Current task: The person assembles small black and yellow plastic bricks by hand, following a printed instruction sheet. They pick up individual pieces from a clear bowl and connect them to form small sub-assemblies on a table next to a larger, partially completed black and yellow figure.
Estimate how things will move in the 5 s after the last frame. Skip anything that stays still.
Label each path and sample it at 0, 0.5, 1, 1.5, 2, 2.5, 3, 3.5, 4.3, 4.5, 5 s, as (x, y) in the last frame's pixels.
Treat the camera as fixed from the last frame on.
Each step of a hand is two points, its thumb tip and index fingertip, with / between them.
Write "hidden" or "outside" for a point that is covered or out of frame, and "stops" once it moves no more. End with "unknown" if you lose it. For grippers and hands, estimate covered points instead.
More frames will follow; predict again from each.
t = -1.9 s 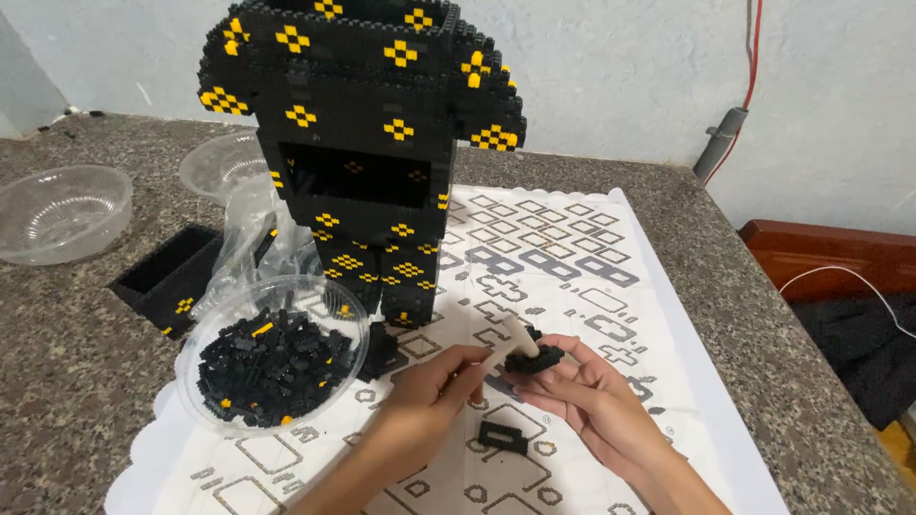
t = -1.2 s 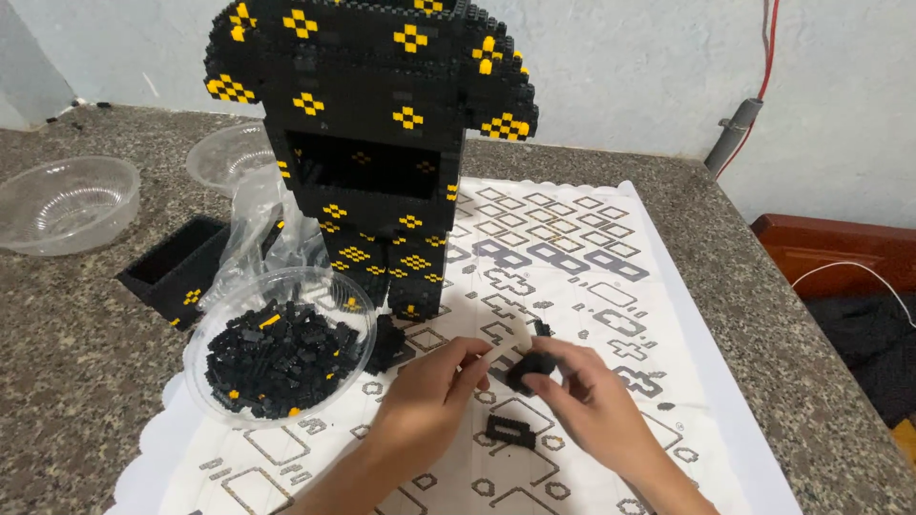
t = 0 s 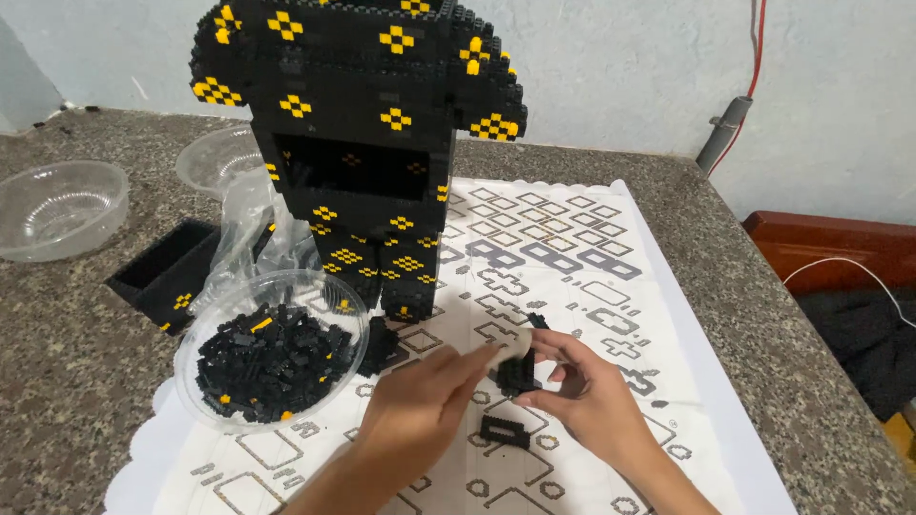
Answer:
small white plastic hammer: (510, 349) (504, 339) (497, 339) (496, 329) (500, 346) (495, 327) (485, 315) (506, 359) (483, 339) (481, 330) (506, 355)
black brick sub-assembly: (517, 372) (516, 366) (517, 362) (514, 361) (505, 373) (512, 366) (526, 347) (541, 409) (515, 373) (521, 365) (539, 361)
left hand: (473, 376)/(497, 346) (475, 364)/(490, 335) (470, 364)/(484, 341) (465, 354)/(482, 333) (471, 367)/(485, 352) (463, 350)/(479, 329) (454, 340)/(476, 334) (507, 391)/(506, 368) (498, 376)/(492, 366) (473, 350)/(478, 352) (483, 375)/(491, 355)
right hand: (517, 400)/(532, 336) (551, 384)/(527, 329) (538, 378)/(524, 336) (523, 381)/(522, 342) (504, 405)/(516, 340) (522, 382)/(516, 335) (550, 359)/(530, 334) (533, 385)/(516, 352) (525, 392)/(508, 349) (535, 375)/(524, 355) (529, 378)/(547, 335)

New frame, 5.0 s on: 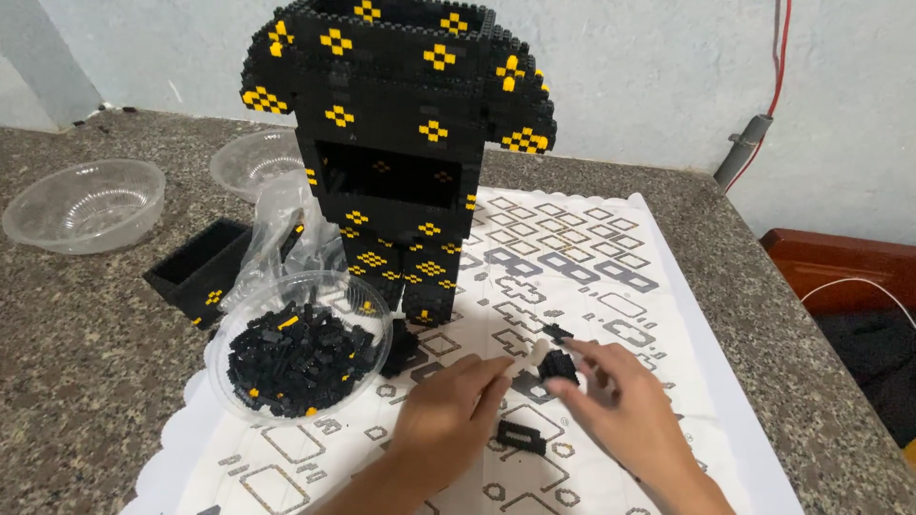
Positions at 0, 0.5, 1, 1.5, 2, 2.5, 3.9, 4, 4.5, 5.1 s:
small white plastic hammer: (525, 360) (536, 376) (527, 361) (533, 367) (539, 366) (516, 344) (494, 340) stops
black brick sub-assembly: (557, 368) (556, 375) (553, 377) (554, 376) (557, 378) (550, 370) (526, 377) stops
left hand: (503, 379)/(510, 360) (499, 396)/(526, 366) (494, 391)/(522, 358) (502, 396)/(521, 361) (501, 400)/(524, 364) (493, 374)/(509, 336) (530, 406)/(524, 353) (524, 400)/(521, 356) (522, 394)/(526, 379) (529, 398)/(516, 386)
right hand: (548, 384)/(565, 343) (544, 395)/(550, 347) (540, 403)/(553, 350) (545, 400)/(553, 347) (545, 401)/(555, 348) (555, 393)/(553, 339) (549, 388)/(529, 386) (548, 383)/(517, 372) stops

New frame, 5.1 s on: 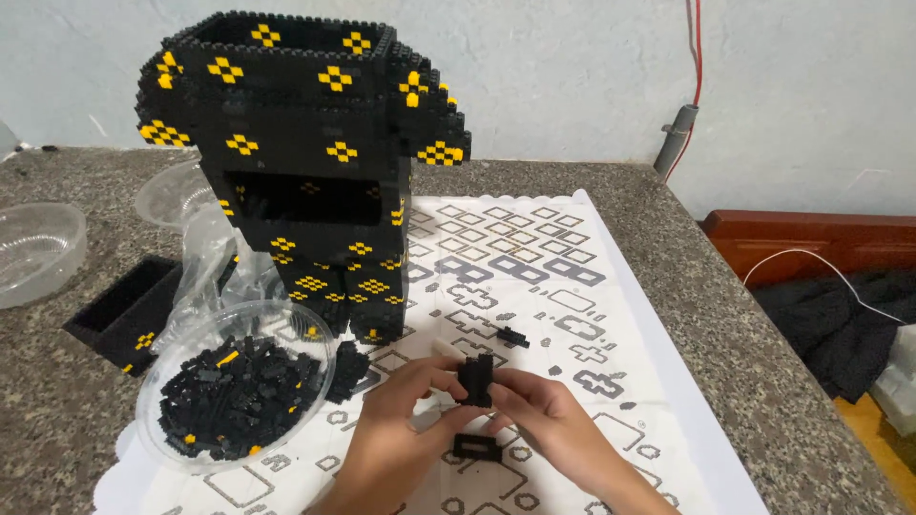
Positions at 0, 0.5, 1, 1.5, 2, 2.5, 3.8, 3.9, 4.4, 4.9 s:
black brick sub-assembly: (475, 381) (454, 371) (440, 352) (438, 354) (439, 366) (458, 368) (468, 382) (470, 386) (474, 395) (475, 395)
flat black rectangular brick frame: (477, 448) (477, 448) (477, 448) (477, 448) (484, 425) (468, 448) (500, 399) (501, 400) (492, 395) (492, 394)
left hand: (474, 408)/(459, 398) (457, 402)/(441, 359) (442, 376)/(436, 333) (439, 378)/(432, 333) (440, 388)/(435, 339) (454, 391)/(447, 338) (471, 414)/(461, 359) (475, 418)/(462, 360) (483, 422)/(472, 370) (485, 421)/(471, 375)
right hand: (492, 389)/(466, 385) (509, 366)/(502, 360) (525, 354)/(531, 327) (468, 439)/(465, 378) (477, 423)/(470, 392) (476, 431)/(472, 376) (504, 394)/(505, 344) (501, 397)/(507, 339) (493, 391)/(505, 341) (493, 390)/(501, 345)

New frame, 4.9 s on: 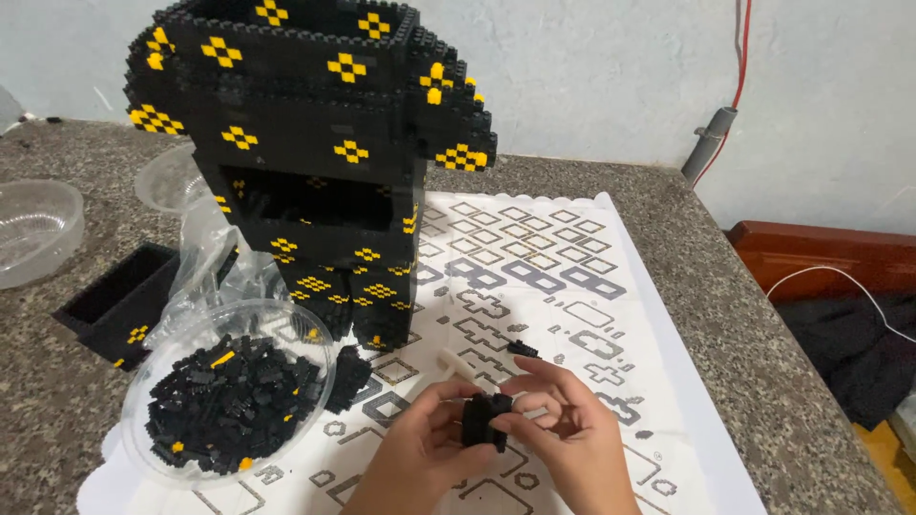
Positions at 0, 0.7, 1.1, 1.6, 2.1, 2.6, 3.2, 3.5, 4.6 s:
small white plastic hammer: (462, 368) (462, 368) (462, 368) (464, 370) (465, 372) (470, 383) (465, 392) (481, 403) (493, 413)
black brick sub-assembly: (482, 421) (487, 420) (496, 407) (503, 409) (502, 422) (510, 410) (501, 416) (496, 423) (495, 428)
left hand: (492, 452)/(479, 396) (479, 441)/(478, 391) (482, 435)/(467, 384) (410, 412)/(425, 391) (432, 396)/(448, 385) (435, 405)/(454, 393) (480, 437)/(459, 401) (482, 445)/(465, 407) (459, 433)/(481, 412)
right hand: (502, 419)/(513, 367) (485, 437)/(470, 389) (508, 413)/(489, 375) (504, 408)/(491, 371) (513, 408)/(487, 381) (511, 418)/(502, 381) (511, 410)/(499, 385) (509, 412)/(501, 377) (498, 444)/(490, 416)

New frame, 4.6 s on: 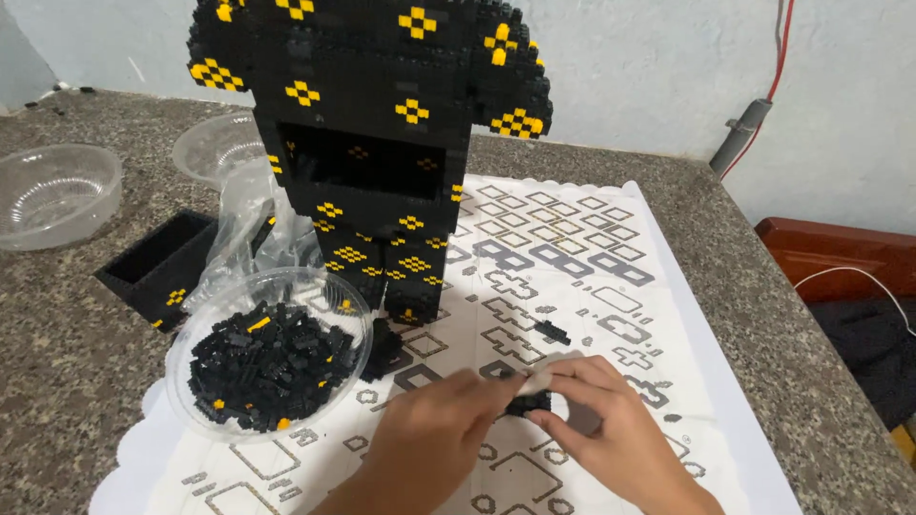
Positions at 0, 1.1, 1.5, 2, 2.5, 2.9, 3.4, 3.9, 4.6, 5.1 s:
small white plastic hammer: (532, 382) (509, 360) (507, 361) (477, 350) stops
left hand: (497, 400)/(520, 381) (481, 380)/(498, 358) (480, 377)/(505, 353) (522, 415)/(498, 373) (516, 431)/(515, 360) (514, 428)/(517, 361) (519, 420)/(512, 364) (533, 420)/(526, 365) (536, 426)/(522, 369) (527, 424)/(529, 371)
right hand: (532, 416)/(523, 389) (531, 412)/(520, 381) (529, 422)/(527, 373) (564, 378)/(555, 342) (558, 386)/(547, 369) (544, 385)/(539, 377) (537, 385)/(534, 374) (551, 380)/(543, 366) (554, 384)/(544, 366) (549, 391)/(538, 370)

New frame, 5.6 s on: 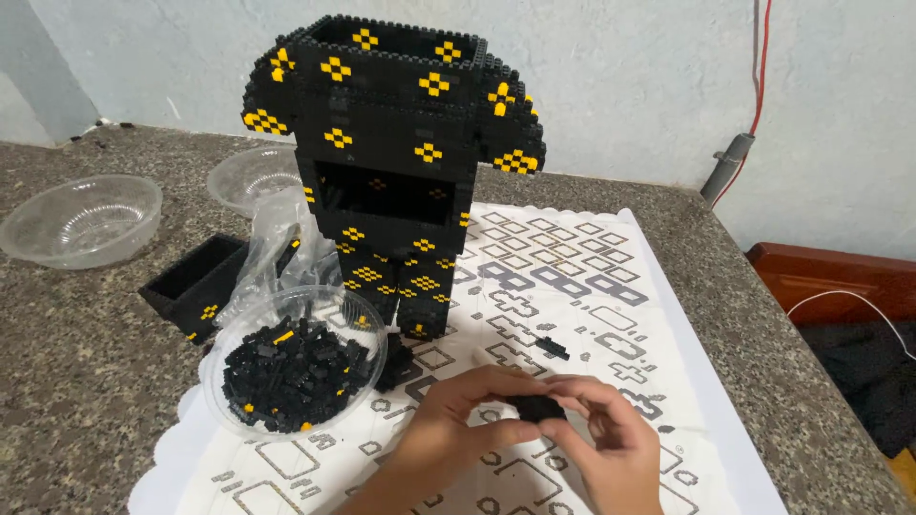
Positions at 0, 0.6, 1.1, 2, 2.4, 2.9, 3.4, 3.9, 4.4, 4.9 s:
small white plastic hammer: (481, 359) (481, 359) (481, 359) (475, 374) (514, 391) (523, 384) (526, 387) (526, 389) (510, 362) (514, 369)
black brick sub-assembly: (537, 409) (553, 417) (552, 421) (547, 394) (550, 396) (547, 396) (547, 397) (547, 402) (534, 390) (546, 386)
left hand: (536, 430)/(540, 389) (535, 436)/(545, 399) (534, 437)/(541, 407) (468, 400)/(463, 383) (481, 405)/(492, 400) (489, 415)/(511, 381) (484, 429)/(513, 384) (485, 433)/(517, 381) (470, 406)/(500, 359) (474, 408)/(501, 366)
right hand: (544, 423)/(557, 392) (545, 436)/(561, 369) (538, 442)/(550, 386) (528, 428)/(540, 357) (534, 419)/(538, 366) (530, 417)/(537, 369) (529, 419)/(538, 369) (534, 427)/(544, 372) (554, 388)/(533, 376) (574, 366)/(549, 364)

